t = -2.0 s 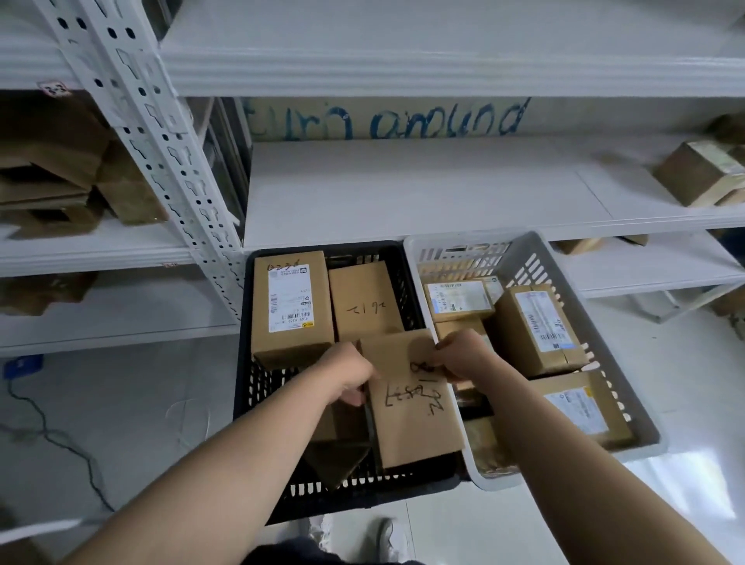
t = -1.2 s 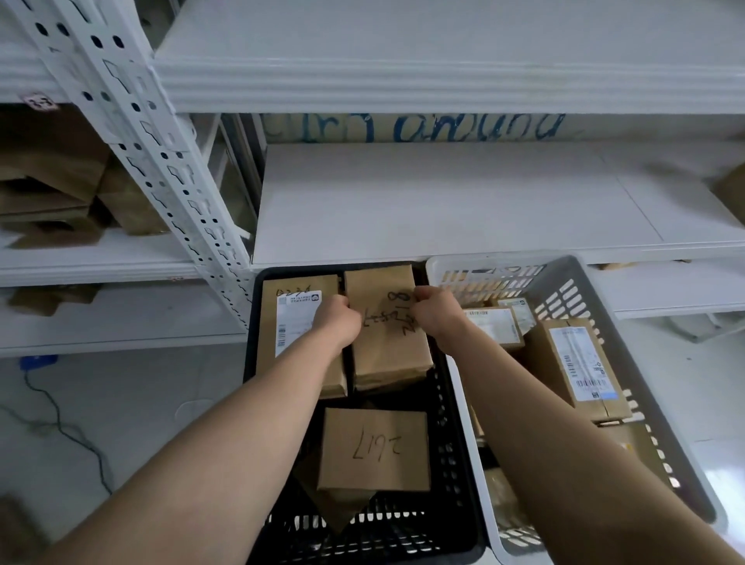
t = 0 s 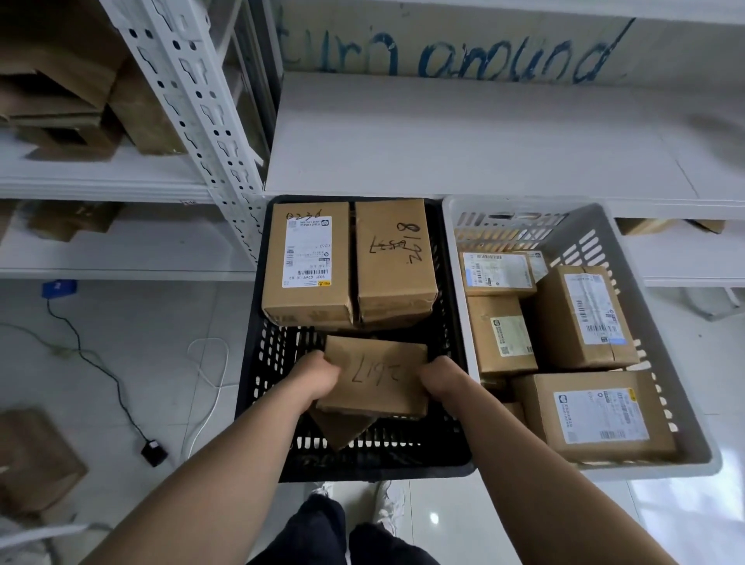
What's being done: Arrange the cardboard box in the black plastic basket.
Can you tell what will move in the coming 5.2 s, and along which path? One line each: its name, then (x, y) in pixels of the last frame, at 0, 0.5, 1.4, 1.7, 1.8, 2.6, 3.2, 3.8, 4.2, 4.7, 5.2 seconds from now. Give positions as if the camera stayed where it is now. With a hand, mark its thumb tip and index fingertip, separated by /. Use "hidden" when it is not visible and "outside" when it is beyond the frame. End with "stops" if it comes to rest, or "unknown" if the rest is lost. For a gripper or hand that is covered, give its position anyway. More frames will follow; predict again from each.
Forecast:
cardboard box marked 2617: (374, 375) (362, 363) (356, 242) (354, 242) (352, 239) (352, 239) (352, 239) (352, 239) (352, 239) (352, 239) (354, 270)
cardboard box marked 2615: (342, 426) (342, 426) (342, 426) (342, 426) (342, 426) (353, 383) (333, 363) (333, 353) (332, 354) (332, 375) (332, 375)
left hand: (336, 364)/(333, 363) (298, 310)/(299, 336) (279, 244)/(270, 231) (274, 258)/(279, 257) (263, 275)/(271, 275) (310, 385)/(312, 390) (297, 364)/(286, 347) (298, 358)/(289, 340) (296, 361)/(295, 351) (253, 285)/(267, 307) (266, 245)/(275, 275)
right hand: (423, 376)/(419, 381) (408, 335)/(419, 353) (414, 235)/(427, 228) (424, 251)/(440, 269) (435, 269)/(450, 292) (396, 387)/(394, 371) (386, 382)/(372, 377) (379, 369)/(371, 358) (390, 361)/(385, 362) (434, 293)/(427, 302) (426, 231)/(431, 258)

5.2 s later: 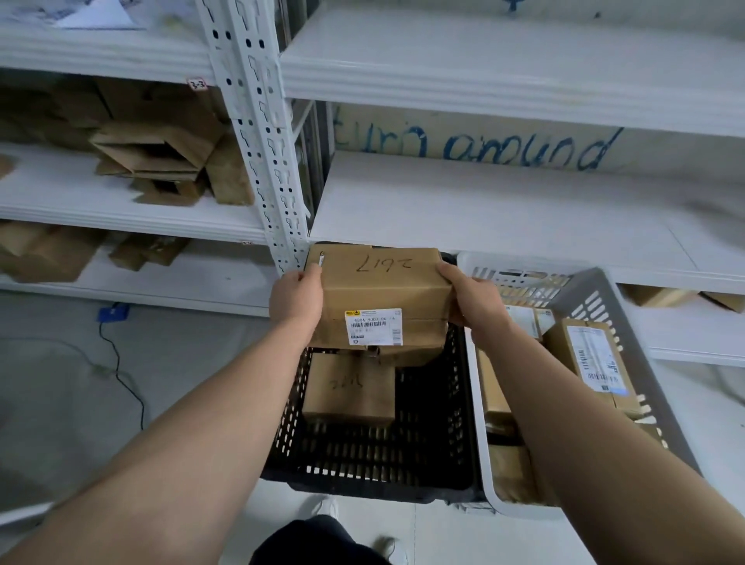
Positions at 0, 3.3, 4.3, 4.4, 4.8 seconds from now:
cardboard box marked 2618: (413, 352) (413, 352) (420, 329) (421, 343) (411, 393)
cardboard box marked 2617: (378, 294) (343, 445) stops
left hand: (312, 268)/(316, 291) (345, 352)/(351, 364) (389, 315)/(386, 323) (390, 322)/(379, 325) (372, 371)/(362, 362)
right hand: (438, 266)/(442, 290) (436, 369)/(435, 369) (443, 330)/(451, 324) (446, 344)/(450, 335) (443, 381)/(437, 372)

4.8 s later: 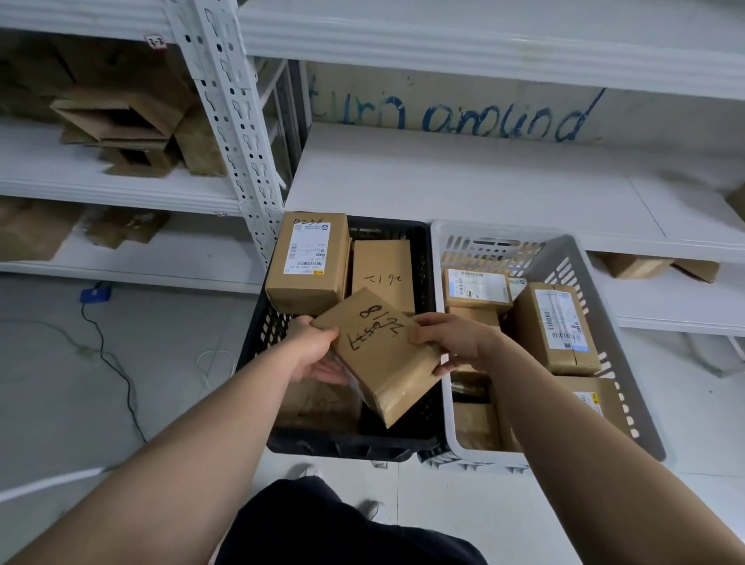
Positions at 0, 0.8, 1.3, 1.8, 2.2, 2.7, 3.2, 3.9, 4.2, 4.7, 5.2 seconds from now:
cardboard box marked 2618: (378, 352) (326, 399) (320, 397) stops
cardboard box with white shipping label and handwritten number: (309, 257) (309, 257) (309, 257) (308, 254) (322, 255) (329, 234) (317, 242) (338, 246) (342, 278) (338, 311) (333, 318)
cardboard box marked 2612: (383, 275) (383, 275) (383, 275) (383, 275) (383, 275) (383, 275) (383, 270) (359, 246) stops
left hand: (339, 330)/(331, 323) (281, 388)/(284, 402) (277, 373)/(282, 385) (266, 275)/(268, 274) (292, 249)/(288, 266) (316, 223)/(305, 241) (312, 235)/(281, 229) (335, 255)/(322, 262) (319, 261)/(295, 284) (297, 305)/(305, 316) (295, 306)/(292, 326)
right hand: (406, 337)/(403, 330) (355, 370)/(362, 370) (361, 371)/(363, 371) (346, 271)/(343, 278) (346, 263)/(353, 261) (376, 266)/(376, 271) (381, 302)/(380, 303) (356, 268)/(347, 293) (366, 287)/(360, 305) (373, 309)/(363, 319) (366, 322)/(360, 334)

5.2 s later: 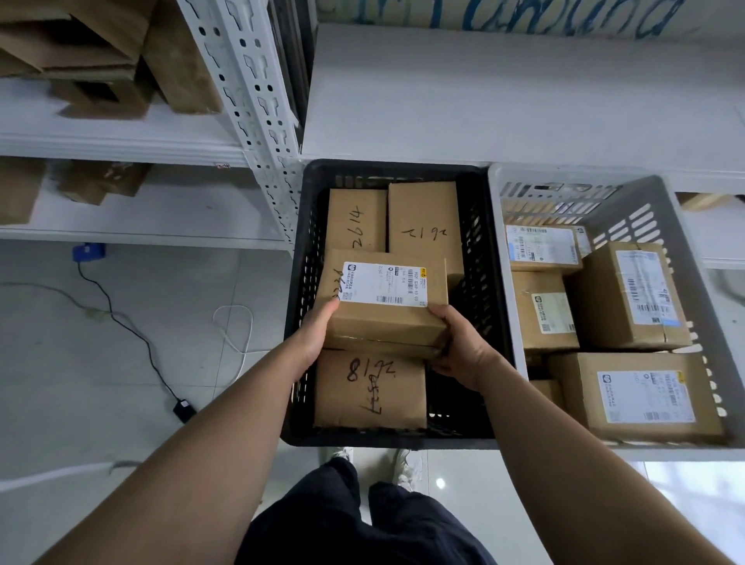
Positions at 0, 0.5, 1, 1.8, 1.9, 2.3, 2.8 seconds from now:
cardboard box with white shipping label and handwritten number: (382, 301) (379, 304) (379, 301) (376, 306) (381, 307) (382, 313) (384, 318)
left hand: (340, 293)/(331, 308) (331, 288)/(307, 303) (322, 293)/(301, 309) (337, 318)/(328, 330) (342, 316)/(330, 329) (346, 321)/(334, 328) (347, 323)/(328, 319)
right hand: (426, 308)/(415, 317) (427, 307)/(413, 305) (425, 305)/(424, 310) (422, 336)/(415, 332) (420, 323)/(417, 332) (428, 312)/(427, 335) (428, 314)/(423, 327)

